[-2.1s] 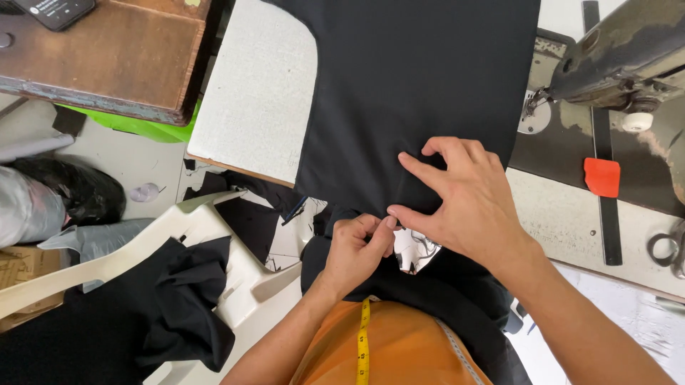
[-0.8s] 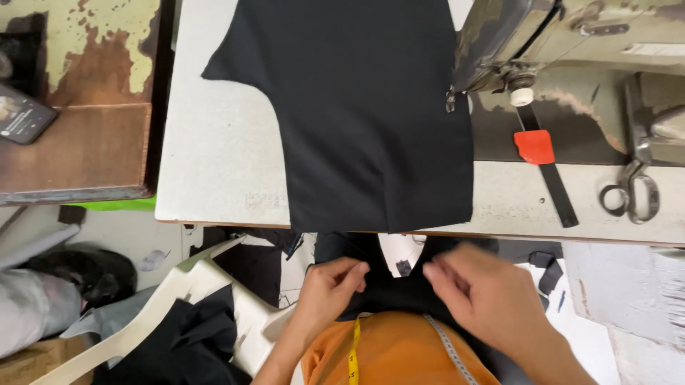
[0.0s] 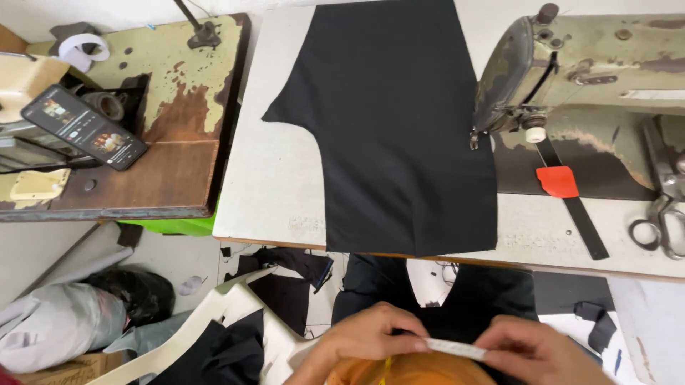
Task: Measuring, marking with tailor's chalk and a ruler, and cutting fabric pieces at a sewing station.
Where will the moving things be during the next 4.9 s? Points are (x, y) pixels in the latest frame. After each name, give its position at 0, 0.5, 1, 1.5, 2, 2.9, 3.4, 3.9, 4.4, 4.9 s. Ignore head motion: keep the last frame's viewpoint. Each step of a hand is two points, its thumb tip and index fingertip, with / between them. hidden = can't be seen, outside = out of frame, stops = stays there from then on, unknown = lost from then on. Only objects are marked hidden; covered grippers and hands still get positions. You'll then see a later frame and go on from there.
yellow and white measuring tape: (455, 349) (433, 319) (409, 255) (411, 260) stops
red tailor's chalk: (557, 182) (557, 182) (557, 182) (557, 182) (557, 182) (557, 182) (552, 180) (412, 197) (424, 199) (425, 199)
left hand: (424, 346)/(427, 345) (390, 310)/(386, 315) (405, 228)/(404, 217) (386, 226)/(388, 209) (406, 239)/(402, 227) (406, 238)/(404, 221) (407, 240)/(405, 222) (403, 238)/(402, 220) stops
right hand: (483, 356)/(476, 359) (457, 334)/(446, 302) (412, 264)/(387, 275) (413, 267)/(399, 275) (411, 267)/(394, 278) (415, 271)/(404, 272) (546, 190)/(564, 168) (418, 201)/(408, 198) (426, 203)/(420, 201) (424, 204)/(420, 200)

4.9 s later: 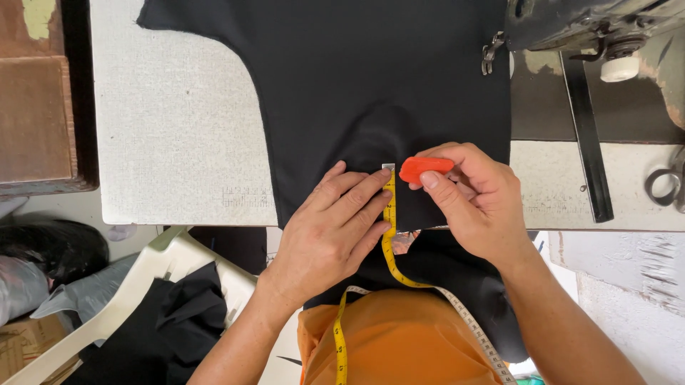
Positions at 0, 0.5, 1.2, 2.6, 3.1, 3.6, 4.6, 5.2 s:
black fabric trouser panel: (369, 70) (369, 70) (369, 70) (317, 44) (223, 129) (197, 120) (188, 111) (188, 111)
yellow and white measuring tape: (389, 227) (390, 226) (393, 222) (438, 259) stops
red tailor's chalk: (425, 168) (425, 167) (426, 144) (613, 255) (664, 270) (578, 280) (421, 297) (437, 257)
long black ruler: (581, 120) (581, 120) (581, 120) (580, 113) (597, 145) (523, 159) (367, 189) (352, 151)
left hand: (389, 221)/(390, 193) (391, 217)/(390, 191) (393, 217)/(392, 191) (265, 19)/outside (328, 147)/(312, 81) (287, 138)/(247, 82) (383, 230)/(373, 163) (365, 171)/(344, 71)
right hand: (424, 176)/(416, 167) (426, 173)/(417, 168) (422, 154)/(416, 146) (576, 220)/(589, 202) (627, 241)/(640, 236) unknown

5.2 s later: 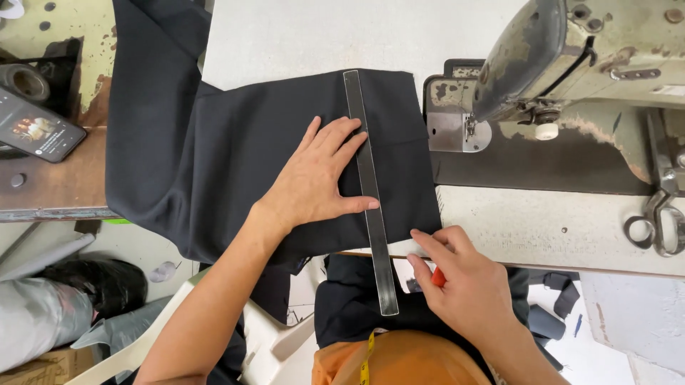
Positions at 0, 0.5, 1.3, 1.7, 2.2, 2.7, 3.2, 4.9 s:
red tailor's chalk: (438, 278) (460, 268) (403, 82) (454, 240) (400, 147) (383, 149) (372, 90) (621, 344)
long black ruler: (370, 192) (370, 193) (368, 193) (369, 193) (369, 192) (370, 193) (370, 193) (564, 225)
left hand: (379, 205)/(364, 133) (376, 202)/(363, 129) (375, 202)/(362, 131) (376, 200)/(362, 130) (376, 203)/(362, 131) (376, 203)/(361, 132) (376, 204)/(360, 133) (387, 309)/(371, 322)
right hand: (415, 259)/(415, 233) (426, 258)/(422, 230) (395, 75)/(390, 48) (434, 247)/(418, 219) (395, 153)/(404, 163) (378, 155)/(404, 170) (370, 93)/(387, 112) (609, 345)/(607, 357)

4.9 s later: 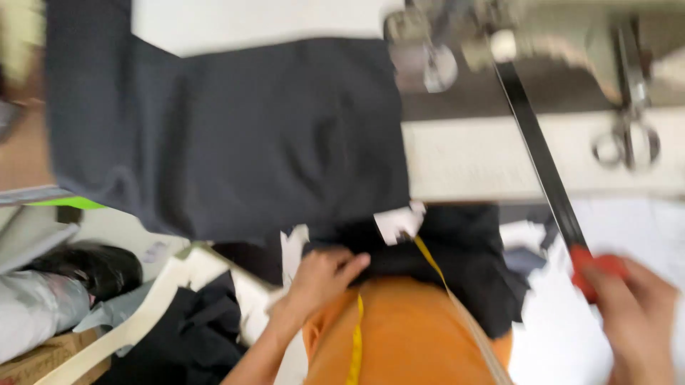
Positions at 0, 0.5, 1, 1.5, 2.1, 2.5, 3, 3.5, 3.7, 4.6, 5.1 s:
yellow and white measuring tape: (430, 259) (432, 263) (387, 225) (344, 172) (335, 166) (335, 156) (335, 154) (337, 150) (338, 150) (337, 156) (342, 159)
red tailor's chalk: (597, 271) (528, 299) (447, 303) (473, 172) (490, 146) (490, 146) (490, 146) (490, 146) (490, 146) (488, 142) (425, 139)
left hand: (367, 262)/(353, 277) (441, 255)/(428, 264) (369, 202)/(379, 199) (329, 123)/(318, 86) (330, 143)/(326, 117) (334, 136)/(327, 108) (332, 132)/(328, 104) (334, 129)/(328, 95) (334, 127)/(328, 94) (338, 142)/(333, 99) (338, 150)/(331, 101)
right hand: (585, 273)/(583, 284) (532, 305)/(527, 279) (402, 304)/(421, 324) (443, 163)/(454, 132) (339, 162)/(341, 111) (336, 162)/(341, 106) (342, 156)/(340, 98) (341, 151)/(339, 96) (339, 150)/(339, 96) (489, 150)/(489, 114) (416, 135)/(409, 139)

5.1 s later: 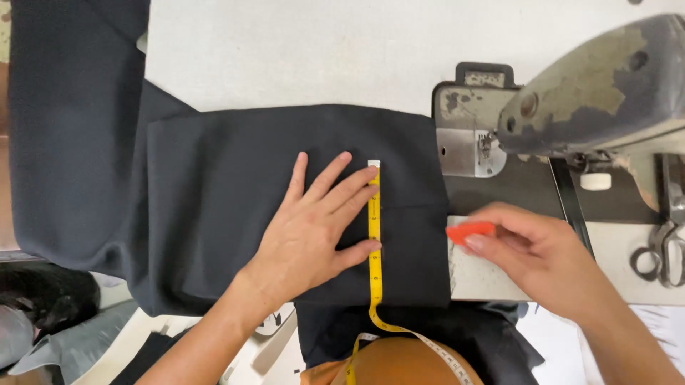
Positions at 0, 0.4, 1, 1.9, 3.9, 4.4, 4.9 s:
yellow and white measuring tape: (375, 241) (378, 239) (377, 239) (379, 233) (404, 339) stops
red tailor's chalk: (470, 232) (376, 144) (418, 160) (392, 255) hidden (460, 358) (457, 258)
long black ruler: (576, 222) (576, 222) (576, 222) (576, 222) hidden (370, 275) (359, 264)
left hand: (380, 242)/(376, 187) (378, 241)/(371, 188) (378, 243)/(372, 187) (383, 282)/(373, 189) (365, 242)/(357, 208) (379, 266)/(371, 204) (368, 256)/(351, 181)
right hand: (470, 239)/(458, 237) (379, 149)/(367, 140) (421, 168)/(399, 165) (387, 264)/(378, 261) unknown

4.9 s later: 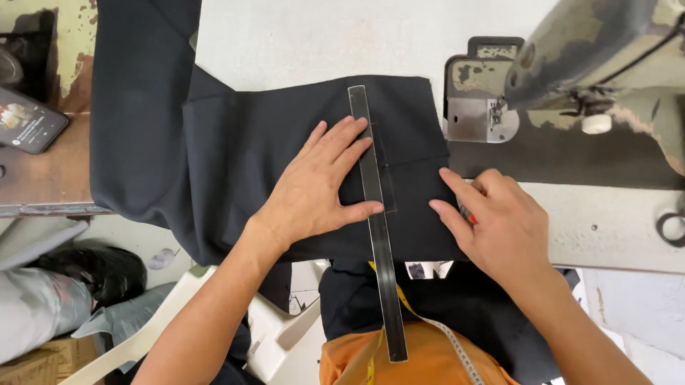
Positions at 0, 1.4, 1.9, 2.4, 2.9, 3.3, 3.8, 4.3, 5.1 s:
red tailor's chalk: (471, 217) (488, 209) (470, 207) (452, 204) (436, 202) (498, 199) (443, 160) (379, 101) (384, 128)
long black ruler: (377, 225) (372, 190) (371, 184) (371, 183) (373, 184) (377, 186) (375, 185) (372, 185) (375, 193)
left hand: (383, 208)/(368, 139) (384, 202)/(367, 134) (384, 201)/(367, 131) (370, 179)/(365, 133) (378, 186)/(364, 129) (385, 193)/(365, 128) (386, 196)/(366, 130) stops
right hand: (439, 200)/(446, 173) (446, 199)/(437, 172) (419, 220)/(399, 203) (398, 195)/(388, 170) (408, 189)/(400, 165) (494, 212)/(472, 186) (441, 156)/(423, 140) (374, 103)/(378, 111) (380, 129)/(386, 136)

